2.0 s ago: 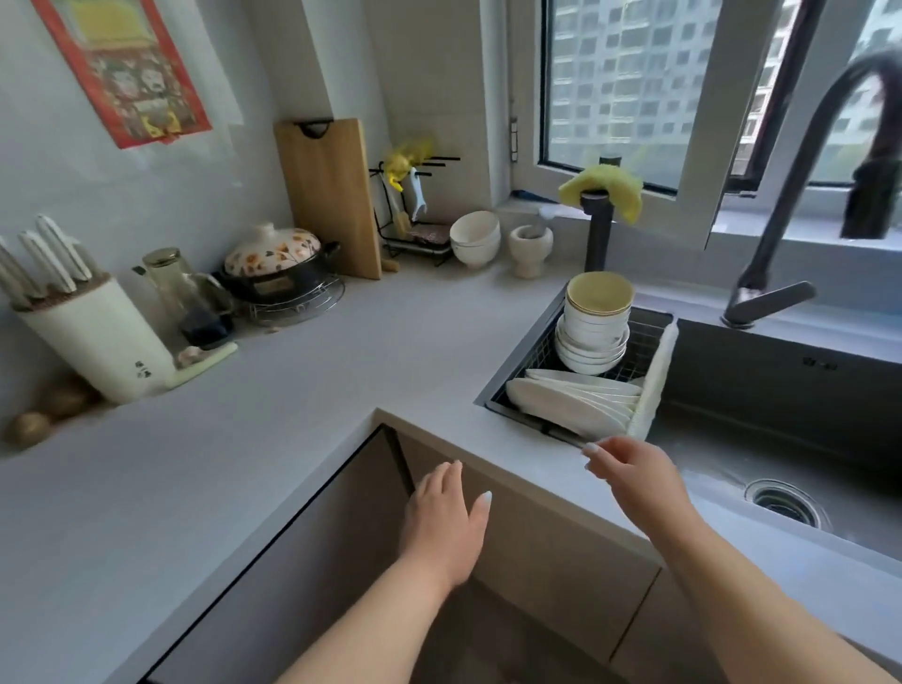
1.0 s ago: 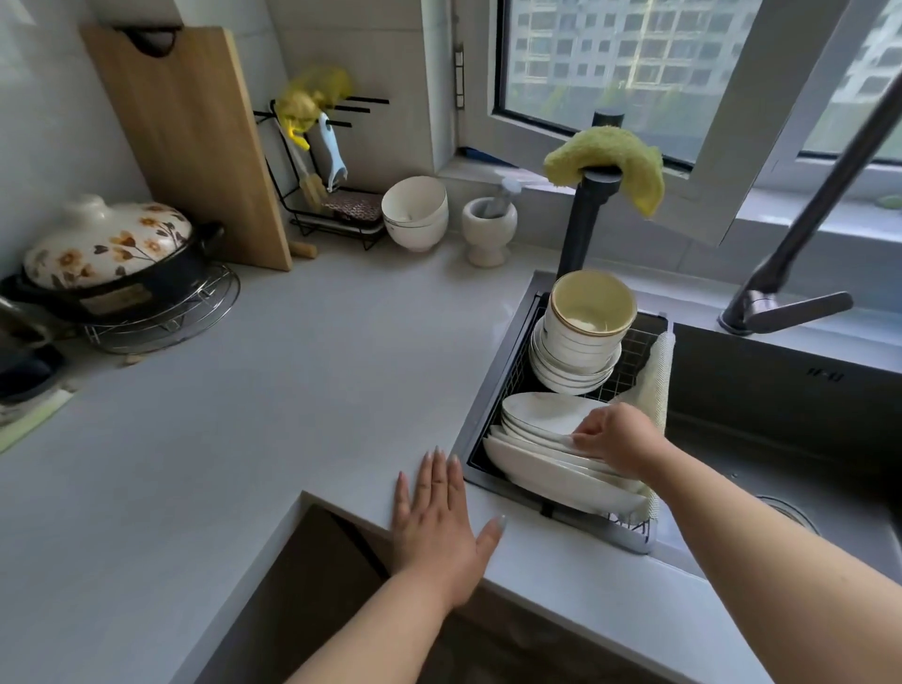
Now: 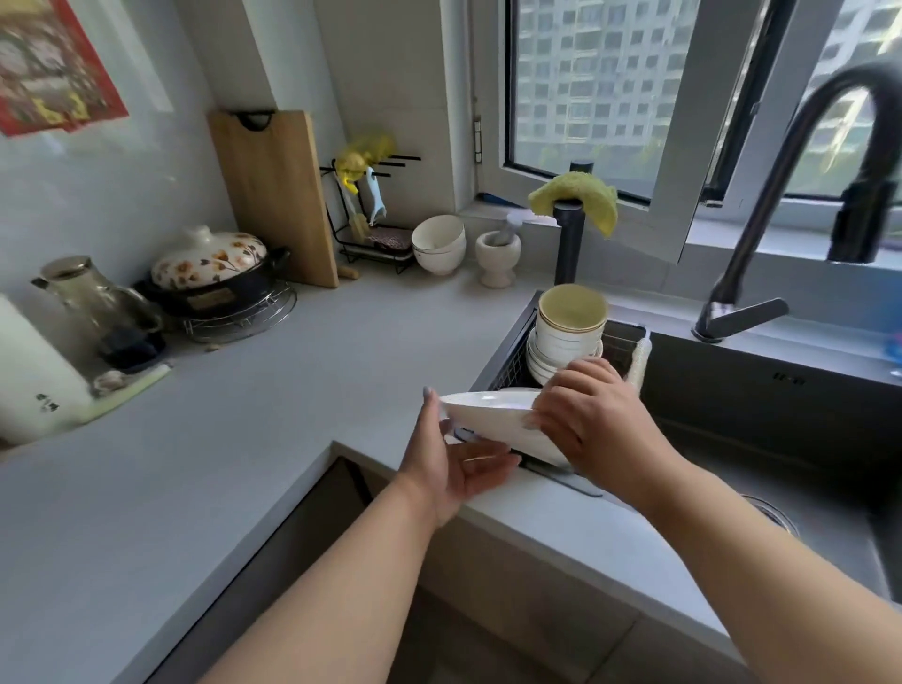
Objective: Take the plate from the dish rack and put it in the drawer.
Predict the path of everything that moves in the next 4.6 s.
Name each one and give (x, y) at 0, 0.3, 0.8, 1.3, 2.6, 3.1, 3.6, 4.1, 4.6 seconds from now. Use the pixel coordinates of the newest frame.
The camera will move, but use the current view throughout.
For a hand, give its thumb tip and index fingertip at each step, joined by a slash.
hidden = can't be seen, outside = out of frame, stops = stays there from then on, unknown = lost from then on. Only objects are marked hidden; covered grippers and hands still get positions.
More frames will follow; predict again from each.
white gold-rimmed plate: (507, 420) (446, 515) outside outside hidden hidden hidden hidden outside
left hand: (438, 389)/(478, 420) (391, 554)/(417, 515) outside unknown
right hand: (527, 403)/(536, 412) (461, 555)/(491, 564) (269, 668)/(300, 637) outside unknown

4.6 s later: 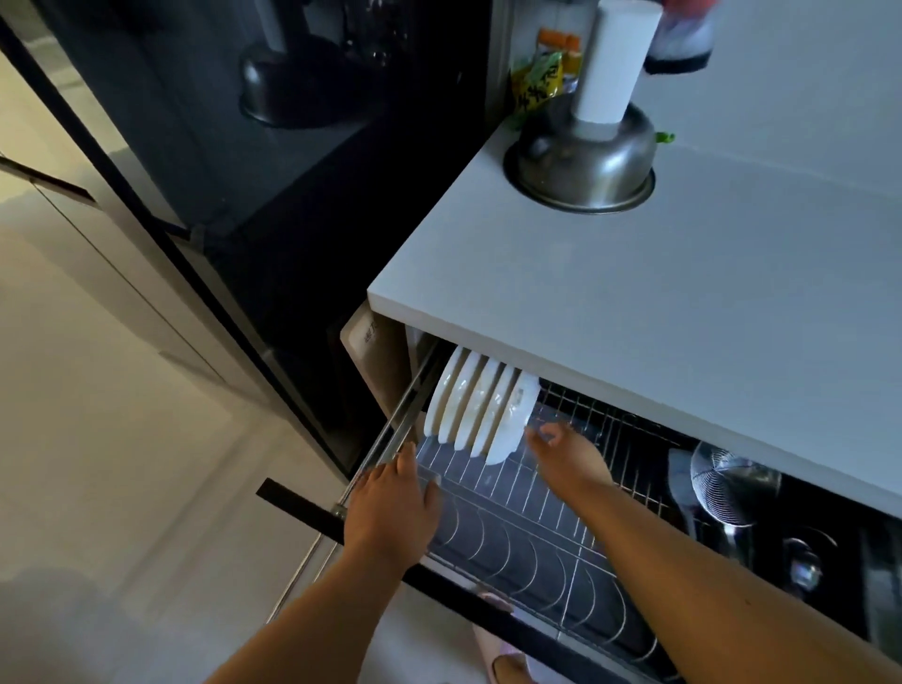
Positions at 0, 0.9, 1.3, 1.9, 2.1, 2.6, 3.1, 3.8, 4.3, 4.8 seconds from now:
left hand: (438, 470)/(409, 435) (687, 565)/(668, 525) outside outside unknown
right hand: (530, 425)/(536, 431) (887, 627)/(861, 631) outside unknown

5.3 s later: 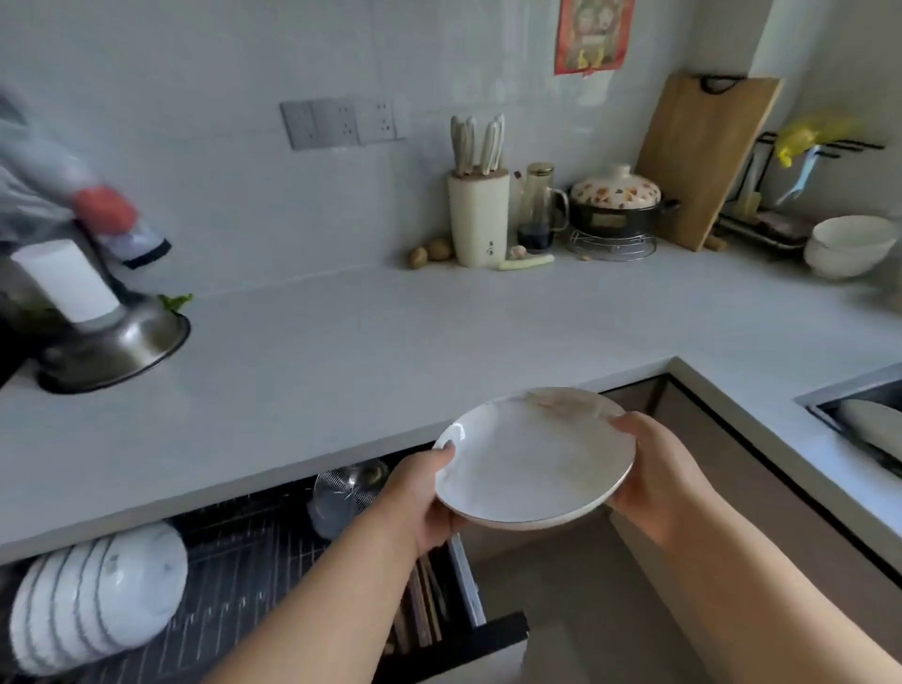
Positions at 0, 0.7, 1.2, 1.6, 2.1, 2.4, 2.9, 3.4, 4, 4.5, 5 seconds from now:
white gold-rimmed plate: (533, 458) (215, 597) (181, 591) (168, 581) (165, 585) (165, 578) (163, 567) stops
left hand: (456, 445)/(477, 451) (65, 663)/(37, 652) outside outside outside outside outside/(5, 666) (92, 606)/(95, 587) (406, 470)/(405, 467) (755, 458)/(737, 445) (880, 450)/(834, 403)
right hand: (610, 423)/(583, 416) (225, 566)/(235, 554) (156, 569)/(201, 530) (138, 550)/(177, 520) (132, 555)/(161, 545) unknown

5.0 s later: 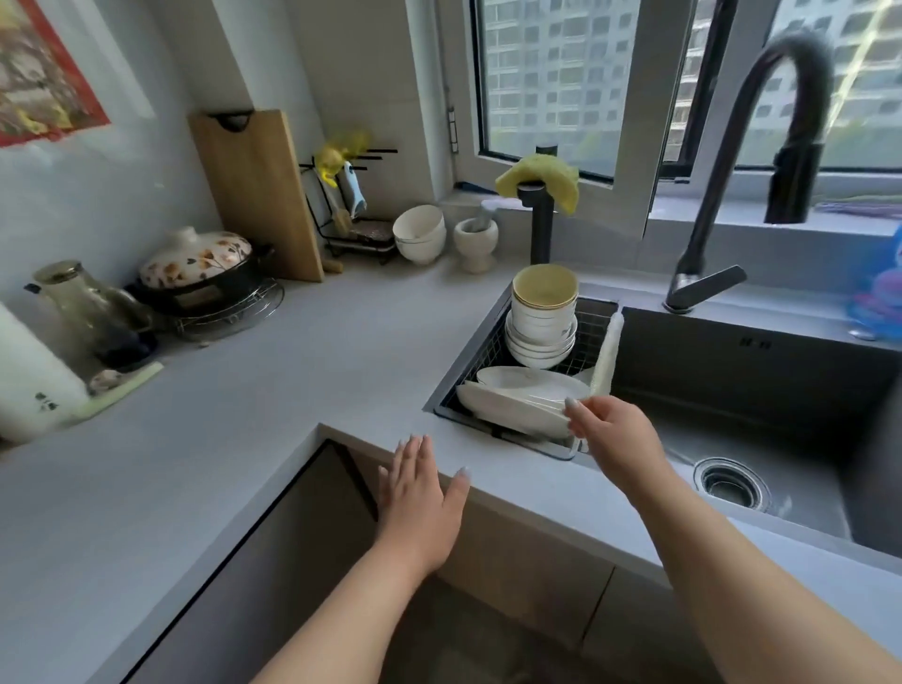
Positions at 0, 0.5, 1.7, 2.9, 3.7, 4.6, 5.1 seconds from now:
white gold-rimmed plate: (533, 385) (523, 376) (514, 336) outside hidden outside outside
left hand: (459, 461)/(422, 426) (458, 401)/(435, 386) (438, 370)/(430, 367) outside unknown
right hand: (566, 395)/(562, 418) (543, 379)/(549, 390) (532, 327)/(538, 331) (166, 628)/(135, 655) unknown

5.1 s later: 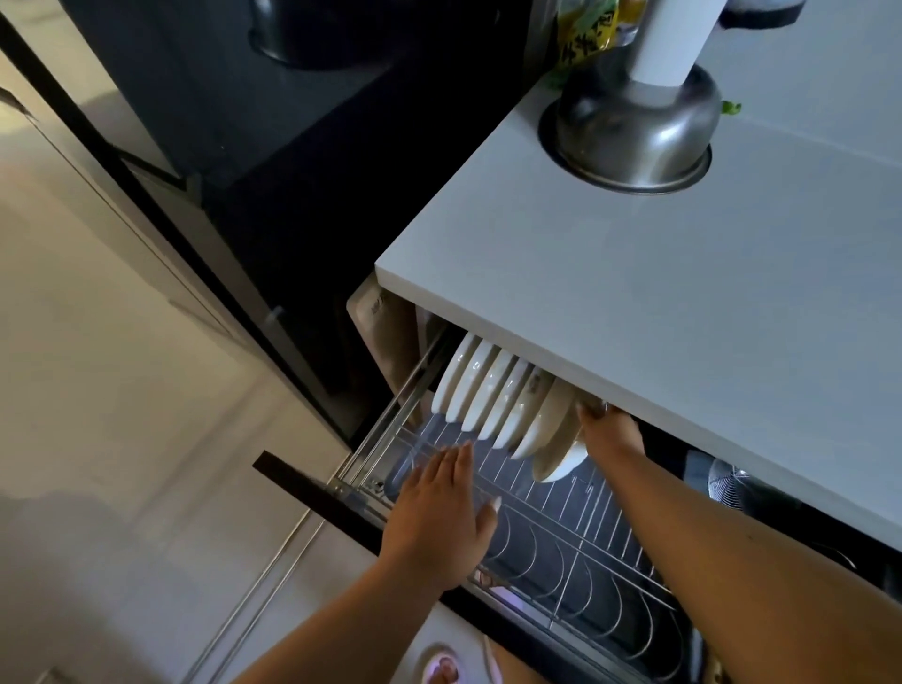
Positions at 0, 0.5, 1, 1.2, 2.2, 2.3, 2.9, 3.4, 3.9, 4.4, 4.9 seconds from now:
left hand: (496, 493)/(467, 431) (496, 496)/(468, 433) (494, 491)/(465, 435) (486, 487)/(468, 448) outside outside unknown
right hand: (581, 406)/(584, 418) (574, 392)/(581, 405) (553, 418)/(572, 412) (568, 438)/(568, 443) outside outside unknown

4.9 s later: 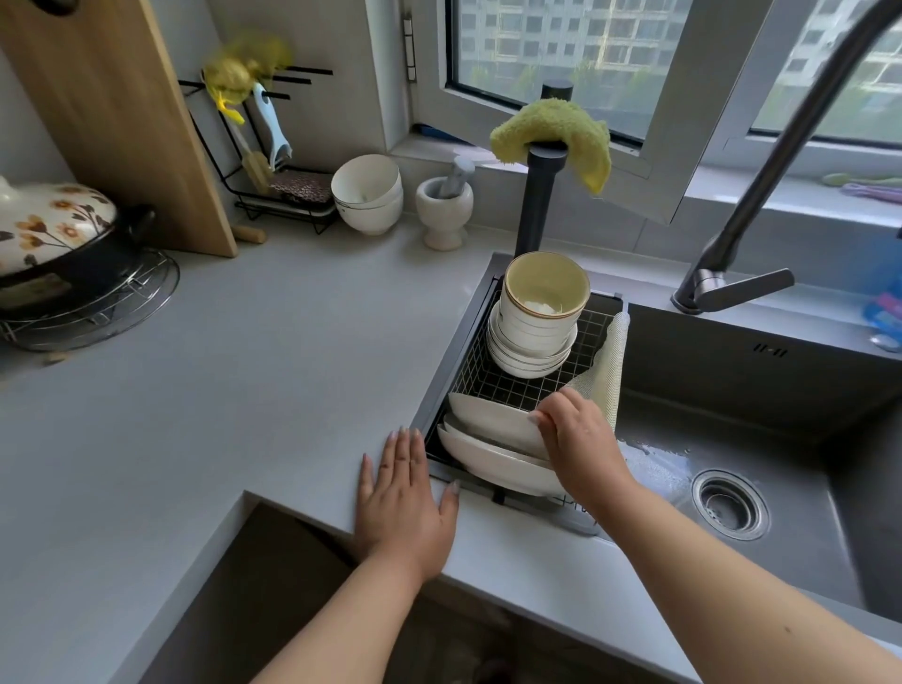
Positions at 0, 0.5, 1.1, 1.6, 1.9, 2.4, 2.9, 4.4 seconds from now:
white gold-rimmed plate: (507, 424) (519, 393) outside outside hidden hidden hidden hidden
left hand: (453, 473)/(409, 423) (436, 467)/(411, 425) (389, 661)/(418, 633) outside unknown
right hand: (533, 402)/(543, 424) (613, 335)/(599, 371) (660, 654)/outside outside outside unknown

